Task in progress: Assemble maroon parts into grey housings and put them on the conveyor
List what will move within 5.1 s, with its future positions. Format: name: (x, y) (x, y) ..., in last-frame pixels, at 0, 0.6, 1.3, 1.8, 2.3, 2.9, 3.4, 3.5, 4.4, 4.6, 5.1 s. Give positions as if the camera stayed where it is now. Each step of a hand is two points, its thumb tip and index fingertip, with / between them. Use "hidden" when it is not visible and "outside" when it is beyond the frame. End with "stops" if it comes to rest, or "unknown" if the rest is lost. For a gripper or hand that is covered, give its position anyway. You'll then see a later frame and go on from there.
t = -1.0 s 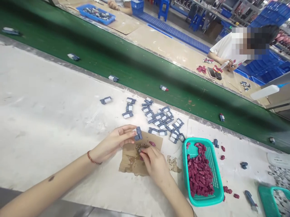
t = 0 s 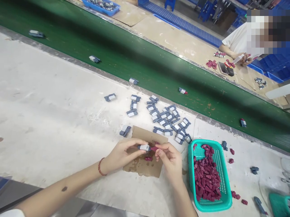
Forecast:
grey housing with white panel: (144, 148) (145, 150) (151, 86) (160, 89) (172, 94) stops
grey housing with white panel: (133, 81) (133, 81) (133, 81) (169, 99) (175, 107) (146, 143) (134, 144) (133, 143) (140, 149) (140, 151) (145, 153)
small maroon plastic part: (154, 149) (151, 150) (155, 87) hidden hidden (174, 98) stops
small maroon plastic part: hidden hidden hidden hidden hidden (177, 163) (142, 154) (141, 153) (151, 149) (148, 151) (152, 152)
left hand: (145, 150)/(147, 146) (145, 153)/(149, 150) (151, 88)/(151, 87) (163, 98)/(162, 97) (168, 107)/(165, 101) (149, 139)/(146, 134) (142, 139)/(142, 132) (142, 140)/(143, 133) (146, 153)/(141, 148) (146, 154)/(141, 149) (148, 155)/(144, 150)
right hand: (157, 148)/(154, 148) (151, 150)/(148, 151) (170, 151)/(171, 140) (203, 160)/(198, 155) (196, 155)/(196, 154) (175, 155)/(176, 159) (146, 148)/(148, 157) (146, 147)/(147, 157) (157, 142)/(157, 152) (154, 142)/(154, 153) (154, 144)/(155, 155)

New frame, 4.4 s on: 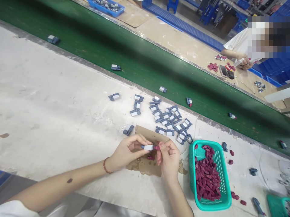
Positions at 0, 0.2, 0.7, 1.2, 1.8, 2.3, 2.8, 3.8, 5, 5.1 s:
grey housing with white panel: (147, 147) (147, 149) (152, 150) (202, 112) (246, 129) stops
grey housing with white panel: (163, 90) (163, 90) (163, 90) (163, 90) (203, 111) (210, 139) (147, 138) (147, 149) (198, 111) (191, 103)
small maroon plastic part: (156, 148) (154, 149) (156, 150) (182, 107) (215, 118) (249, 130) stops
small maroon plastic part: hidden hidden hidden hidden hidden (214, 168) (151, 155) (155, 149) (207, 114) (197, 107)
left hand: (151, 152)/(145, 147) (150, 152)/(145, 148) (152, 153)/(147, 149) (175, 106)/(173, 103) (192, 110)/(194, 108) (188, 126)/(179, 124) (148, 137)/(147, 134) (149, 150)/(143, 145) (174, 104)/(170, 101) (173, 99)/(171, 97)
right hand: (161, 141)/(160, 151) (158, 142)/(157, 152) (158, 143)/(158, 154) (164, 153)/(161, 152) (201, 156)/(195, 153) (199, 161)/(193, 156) (152, 150)/(148, 156) (157, 145)/(153, 147) (191, 163)/(184, 158) (202, 165)/(195, 161)

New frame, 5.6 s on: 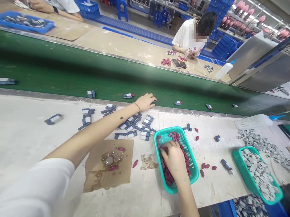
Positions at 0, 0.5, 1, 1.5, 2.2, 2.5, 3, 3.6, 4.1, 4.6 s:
grey housing with white panel: (153, 102) (128, 113) (48, 143) (46, 147) (54, 156) (60, 155) (102, 99) (124, 97) stops
grey housing with white panel: (91, 94) (91, 94) (91, 94) (91, 94) (91, 94) (91, 94) (91, 94) (150, 102) (111, 122) (75, 145)
small maroon plastic part: hidden (154, 146) (83, 160) (77, 154) (52, 156) (56, 155) (116, 101) (115, 100) (113, 99) (113, 99)
small maroon plastic part: hidden hidden hidden hidden hidden hidden hidden (166, 141) (114, 159) (96, 160)
left hand: (154, 105)/(156, 102) (143, 109)/(140, 112) (94, 143)/(97, 140) (90, 149)/(94, 145) (86, 153)/(98, 153) (93, 153)/(100, 154) (122, 104)/(121, 102) (152, 103)/(155, 104) (119, 122)/(120, 119) (90, 149)/(99, 139)
right hand: (162, 148)/(161, 152) (161, 144)/(160, 145) (108, 155)/(105, 163) (107, 152)/(106, 158) (100, 156)/(99, 158) (99, 156)/(98, 161) (164, 142)/(163, 140) (167, 139)/(166, 141) (120, 157)/(117, 160) (105, 157)/(103, 163)

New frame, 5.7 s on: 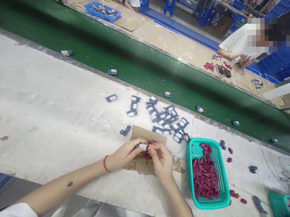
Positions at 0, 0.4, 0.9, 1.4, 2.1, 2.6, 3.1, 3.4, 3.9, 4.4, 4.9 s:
grey housing with white panel: (142, 147) (149, 150) (169, 99) (191, 103) stops
grey housing with white panel: (169, 94) (169, 94) (169, 94) (184, 104) (185, 112) (150, 134) (140, 137) (140, 138) (142, 140) (143, 143) (143, 146)
small maroon plastic part: (148, 148) (157, 152) (173, 100) (181, 102) (197, 107) stops
small maroon plastic part: hidden hidden hidden hidden (207, 160) (179, 155) (144, 150) (143, 149) (151, 146) (150, 144) (150, 146)
left hand: (144, 146)/(148, 148) (148, 149)/(147, 155) (164, 101)/(164, 96) (185, 109)/(188, 103) (188, 115)/(188, 112) (157, 136)/(155, 134) (142, 136)/(144, 130) (141, 138)/(141, 134) (144, 141)/(144, 137) (147, 148)/(144, 143) (147, 150)/(147, 146)
right hand: (149, 146)/(148, 150) (153, 149)/(151, 153) (201, 159)/(197, 155) (195, 159)/(193, 160) (204, 159)/(199, 158) (180, 152)/(174, 151) (145, 147)/(144, 151) (145, 146)/(143, 155) (152, 142)/(152, 149) (154, 141)/(153, 147) (151, 143)/(150, 149)

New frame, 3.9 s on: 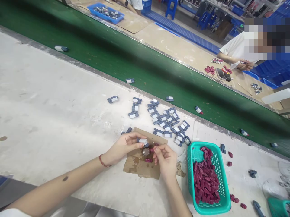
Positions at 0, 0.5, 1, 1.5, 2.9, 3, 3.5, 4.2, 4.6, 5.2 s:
grey housing with white panel: (144, 143) (145, 146) (145, 150) (166, 99) (202, 113) stops
grey housing with white panel: (169, 99) (169, 99) (169, 99) (169, 99) (222, 125) (221, 127) (218, 125) (159, 152) (145, 140) (147, 142)
small maroon plastic part: (153, 149) (153, 148) (152, 151) (174, 102) (206, 114) stops
small maroon plastic part: hidden hidden hidden hidden hidden hidden (211, 158) (190, 163) (151, 153) (152, 151)
left hand: (146, 144)/(145, 140) (148, 152)/(145, 146) (148, 153)/(148, 150) (167, 102)/(165, 99) (207, 122)/(210, 117) (210, 125)/(213, 122) (210, 118)/(211, 121) (155, 146)/(151, 140) (146, 143)/(148, 137) (147, 143)/(147, 146)
right hand: (153, 146)/(153, 153) (156, 144)/(154, 151) (153, 146)/(151, 153) (166, 149)/(162, 147) (191, 170)/(186, 169) (208, 169)/(204, 165) (209, 164)/(203, 156) (186, 160)/(183, 155) (152, 154)/(147, 152) (154, 153)/(150, 152)

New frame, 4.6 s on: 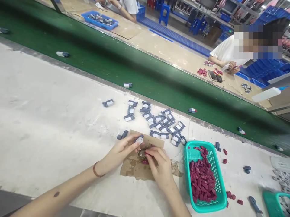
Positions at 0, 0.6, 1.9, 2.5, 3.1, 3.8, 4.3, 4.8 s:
grey housing with white panel: (140, 140) (141, 142) (166, 145) (192, 111) stops
grey housing with white panel: (128, 85) (128, 85) (128, 85) (164, 102) (161, 115) (139, 141) (140, 142) (144, 151)
small maroon plastic part: (146, 153) (147, 150) (172, 147) (196, 111) stops
small maroon plastic part: hidden hidden hidden hidden (196, 157) (142, 155) (142, 154) (149, 152)
left hand: (141, 143)/(144, 138) (142, 144)/(143, 148) (160, 141)/(161, 143) (166, 106)/(166, 102) (161, 113)/(158, 115) (142, 143)/(141, 137) (142, 146)/(143, 138) (146, 155)/(148, 151)
right hand: (148, 154)/(143, 153) (150, 153)/(146, 153) (165, 154)/(165, 145) (199, 165)/(194, 166) (196, 157)/(191, 156) (145, 152)/(141, 157) (144, 152)/(139, 157) (151, 150)/(150, 153)

